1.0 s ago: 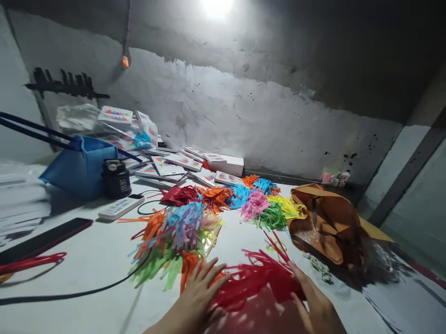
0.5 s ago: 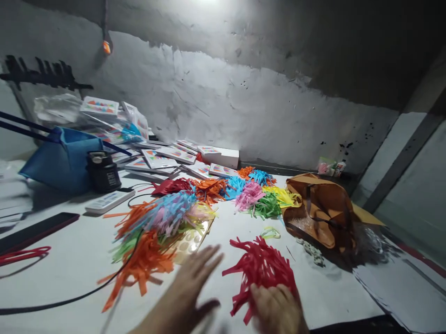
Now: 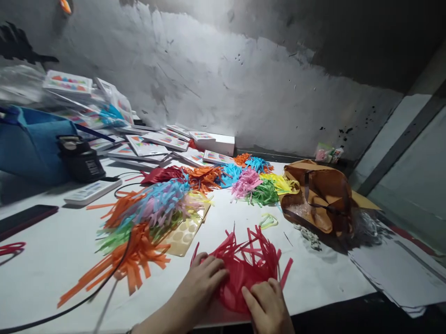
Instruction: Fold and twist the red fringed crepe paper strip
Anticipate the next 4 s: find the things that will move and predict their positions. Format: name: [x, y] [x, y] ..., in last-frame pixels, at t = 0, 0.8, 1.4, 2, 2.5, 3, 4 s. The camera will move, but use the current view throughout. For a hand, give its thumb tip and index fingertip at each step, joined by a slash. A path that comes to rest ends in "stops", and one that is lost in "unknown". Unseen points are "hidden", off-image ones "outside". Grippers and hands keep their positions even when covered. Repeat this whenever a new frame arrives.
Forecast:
red fringed crepe paper strip: [242, 271] [214, 275] [225, 279] [223, 278] [221, 278] [222, 283] [214, 284]
left hand: [218, 275]/[229, 279] [183, 319]/[214, 287] [213, 301]/[225, 290] [207, 298]/[212, 308] [202, 298]/[207, 311] [202, 308]/[216, 311] [180, 270]/[189, 275]
right hand: [256, 299]/[244, 289] [230, 294]/[222, 292] [285, 302]/[271, 284] [245, 299]/[236, 304] [229, 296]/[227, 294] [241, 300]/[228, 300] [231, 278]/[223, 288]

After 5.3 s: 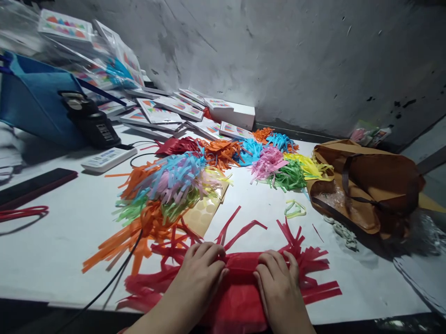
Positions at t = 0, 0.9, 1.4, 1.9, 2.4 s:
left hand: [224, 263]/[227, 273] [237, 266]/[235, 275] [228, 266]/[230, 275] [238, 271]/[234, 274] [236, 266]/[235, 274]
right hand: [262, 269]/[255, 275] [247, 272]/[239, 277] [270, 274]/[263, 277] [250, 275]/[244, 279] [257, 281]/[248, 285]

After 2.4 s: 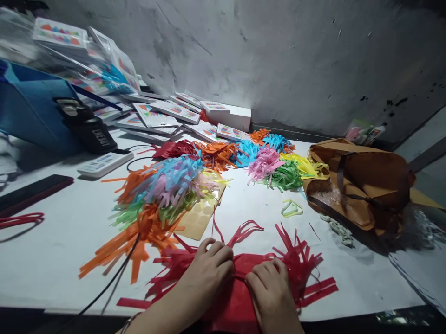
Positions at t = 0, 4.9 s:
red fringed crepe paper strip: [240, 281] [346, 325]
left hand: [233, 267]/[232, 275] [356, 301]/[332, 278]
right hand: [254, 281]/[245, 285] [355, 306]/[342, 305]

